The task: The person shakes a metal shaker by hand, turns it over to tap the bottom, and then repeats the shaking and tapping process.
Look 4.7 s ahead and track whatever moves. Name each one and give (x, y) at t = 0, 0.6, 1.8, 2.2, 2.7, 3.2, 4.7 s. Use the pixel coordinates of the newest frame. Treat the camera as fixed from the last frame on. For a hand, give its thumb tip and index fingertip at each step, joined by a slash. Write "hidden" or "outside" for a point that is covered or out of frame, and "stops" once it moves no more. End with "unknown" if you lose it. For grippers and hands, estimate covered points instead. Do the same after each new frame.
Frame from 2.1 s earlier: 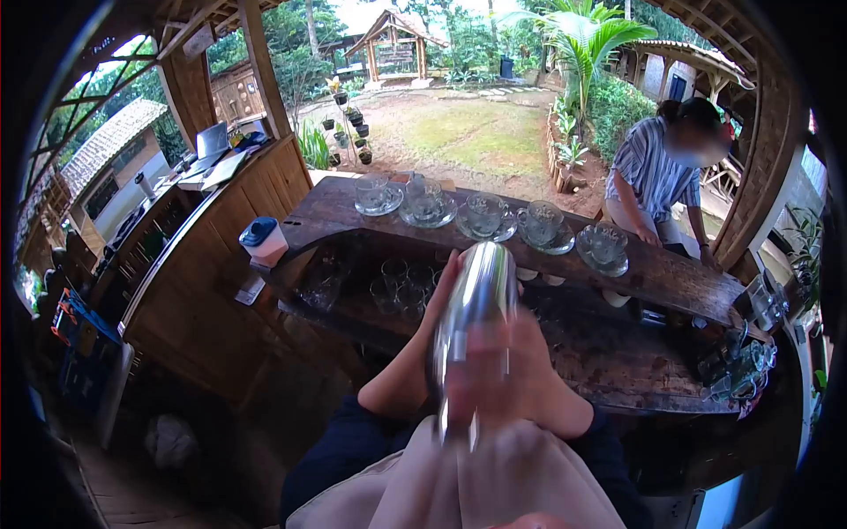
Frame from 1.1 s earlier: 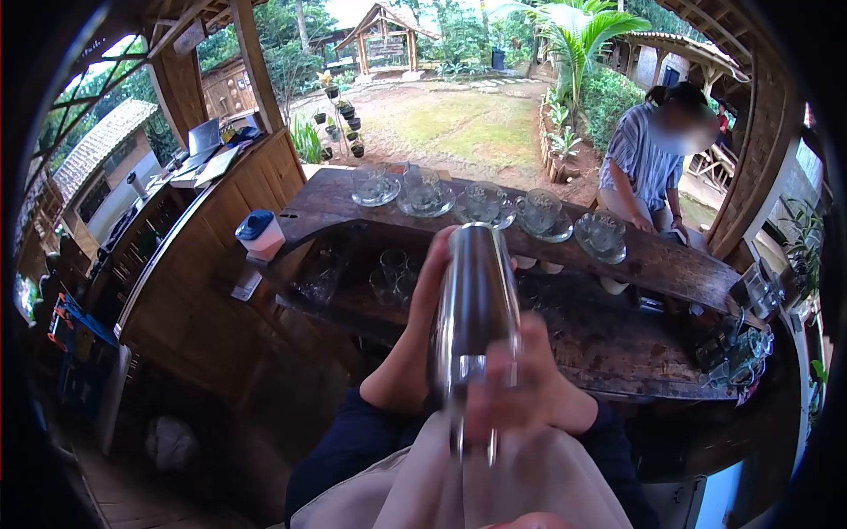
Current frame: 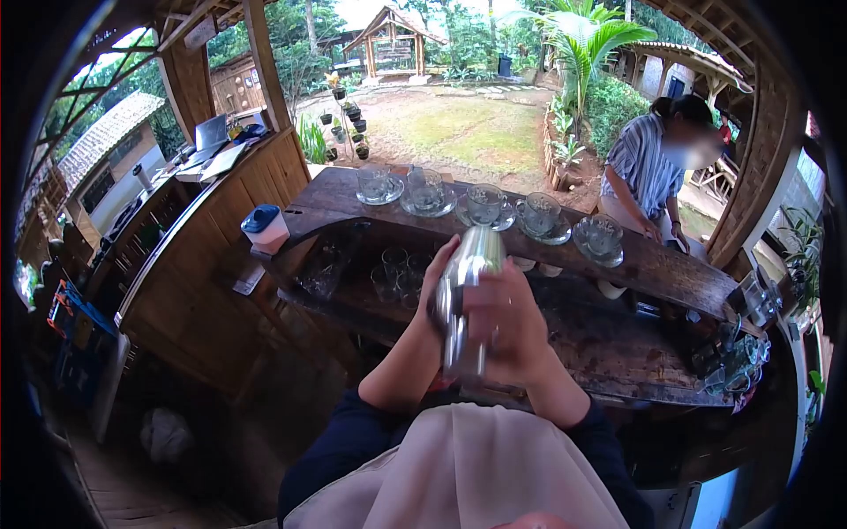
stainless steel cocktail shaker: (468, 298) (537, 277) (623, 363) (600, 307) (581, 300) (569, 297) (630, 319)
left hand: (450, 244)/(492, 247) (488, 263)/(518, 252) (582, 294)/(611, 274) (556, 287)/(589, 278) (548, 279)/(566, 267) (524, 248)/(547, 239) (580, 291)/(603, 286)
right hand: (468, 364)/(477, 339) (532, 318)/(563, 264) (630, 434)/(645, 438) (611, 359)/(625, 311) (589, 346)/(600, 306) (583, 349)/(608, 309) (651, 367)/(668, 328)

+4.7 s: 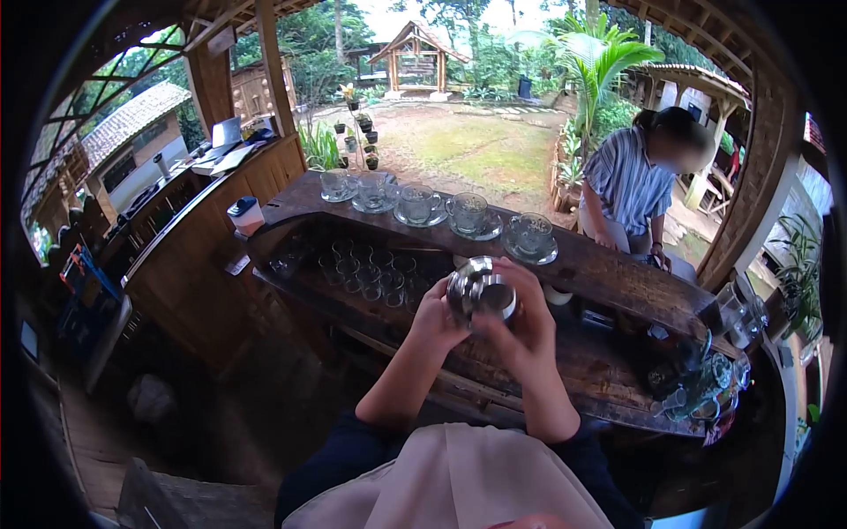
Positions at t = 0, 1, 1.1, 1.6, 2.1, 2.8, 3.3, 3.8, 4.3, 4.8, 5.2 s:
stainless steel cocktail shaker: (479, 291) (492, 289) (486, 301) (436, 256) (417, 250) (362, 298) (364, 290) (374, 329) (420, 312) (402, 308) (404, 250)
left hand: (445, 266)/(476, 265) (468, 275)/(491, 269) (461, 265)/(489, 260) (421, 249)/(446, 249) (401, 243)/(427, 238) (351, 224)/(399, 220) (353, 225)/(391, 219) (339, 251)/(380, 224) (378, 254)/(412, 238) (365, 248)/(402, 236) (365, 231)/(398, 230)
right hand: (478, 335)/(490, 291) (493, 330)/(508, 281) (486, 349)/(504, 307) (424, 277)/(442, 237) (391, 275)/(408, 237) (348, 358)/(342, 368) (355, 364)/(348, 339) (372, 401)/(361, 423) (408, 377)/(418, 365) (376, 354)/(381, 337) (386, 284)/(406, 241)

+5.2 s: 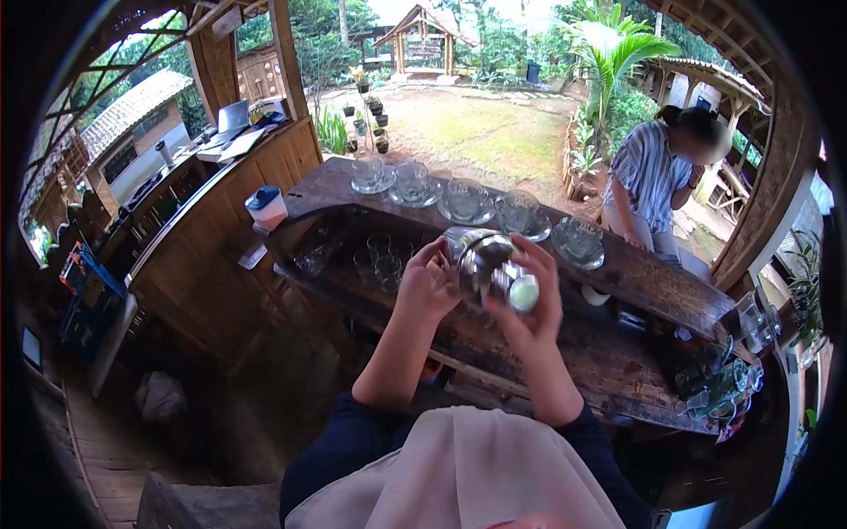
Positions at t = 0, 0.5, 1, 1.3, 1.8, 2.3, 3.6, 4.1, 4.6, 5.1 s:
stainless steel cocktail shaker: (488, 264) (484, 258) (489, 258) (469, 391) (490, 391) (442, 359) (480, 273) (495, 274) (520, 288) (475, 249)
left hand: (431, 237)/(467, 236) (451, 242)/(472, 236) (451, 239)/(480, 235) (420, 310)/(445, 261) (436, 292)/(479, 241) (389, 265)/(466, 257) (460, 254)/(486, 251) (474, 245)/(513, 242) (531, 320)/(498, 258) (510, 275)/(458, 228)
right hand: (483, 308)/(509, 262) (471, 289)/(498, 242) (484, 292)/(501, 246) (473, 455)/(472, 481) (471, 450)/(494, 471) (437, 441)/(433, 469) (471, 322)/(480, 287) (490, 318)/(504, 271) (547, 265)/(508, 250) (512, 240)/(467, 234)

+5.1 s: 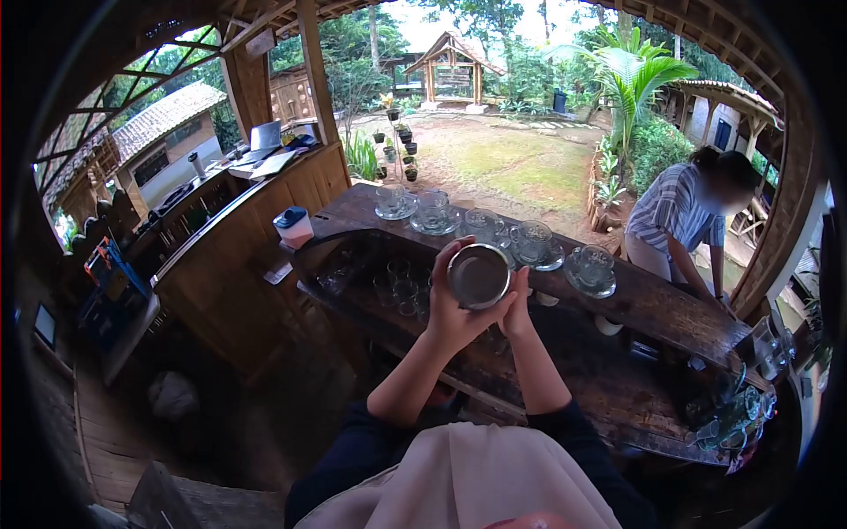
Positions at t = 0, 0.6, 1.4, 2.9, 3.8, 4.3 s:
stainless steel cocktail shaker: (480, 275) (464, 290) (472, 275) (426, 284) (502, 333) (517, 369)
left hand: (509, 299)/(459, 254) (499, 310)/(447, 272) (490, 311)/(449, 258) (455, 306)/(418, 244) (547, 369)/(497, 297) (521, 434)/(465, 381)
right hand: (519, 268)/(477, 261) (514, 261)/(480, 249) (512, 263)/(482, 242) (469, 236)/(426, 230) (560, 346)/(561, 225) (564, 408)/(583, 280)

